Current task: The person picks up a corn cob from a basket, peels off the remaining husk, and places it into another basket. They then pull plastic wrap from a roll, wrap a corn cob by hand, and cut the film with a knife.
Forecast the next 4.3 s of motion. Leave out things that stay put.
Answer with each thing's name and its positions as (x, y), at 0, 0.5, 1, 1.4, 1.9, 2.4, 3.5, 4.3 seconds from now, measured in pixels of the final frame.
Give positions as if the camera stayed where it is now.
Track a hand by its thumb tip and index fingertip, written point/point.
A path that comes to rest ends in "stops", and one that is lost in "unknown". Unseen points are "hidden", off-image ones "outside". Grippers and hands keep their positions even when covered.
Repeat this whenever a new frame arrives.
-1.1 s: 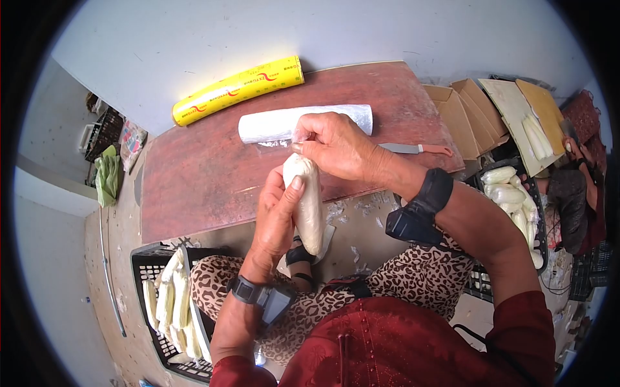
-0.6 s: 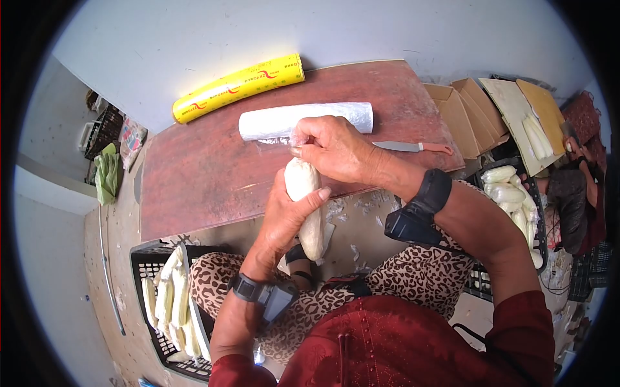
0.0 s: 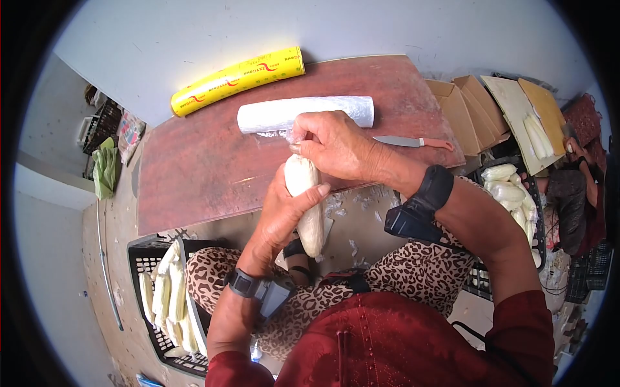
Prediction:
left hand: (326, 188)/(310, 164) (326, 189)/(311, 164) (326, 190)/(312, 164) (322, 191)/(310, 161) (318, 190)/(310, 162) (316, 190)/(304, 163) (305, 191)/(315, 170) (287, 180)/(310, 167)
right hand: (297, 146)/(302, 141) (298, 146)/(302, 141) (298, 146)/(302, 141) (295, 141)/(299, 142) (294, 140)/(298, 143) (293, 139)/(296, 141) (302, 161)/(308, 158) (304, 156)/(310, 153)

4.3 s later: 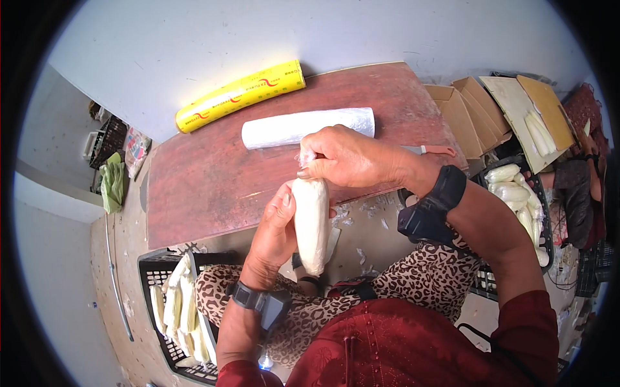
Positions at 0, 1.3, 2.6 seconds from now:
left hand: (290, 197)/(313, 182) (328, 216)/(314, 184) (327, 216)/(324, 199)
right hand: (306, 173)/(312, 169) (303, 183)/(317, 178) (298, 159)/(315, 167)

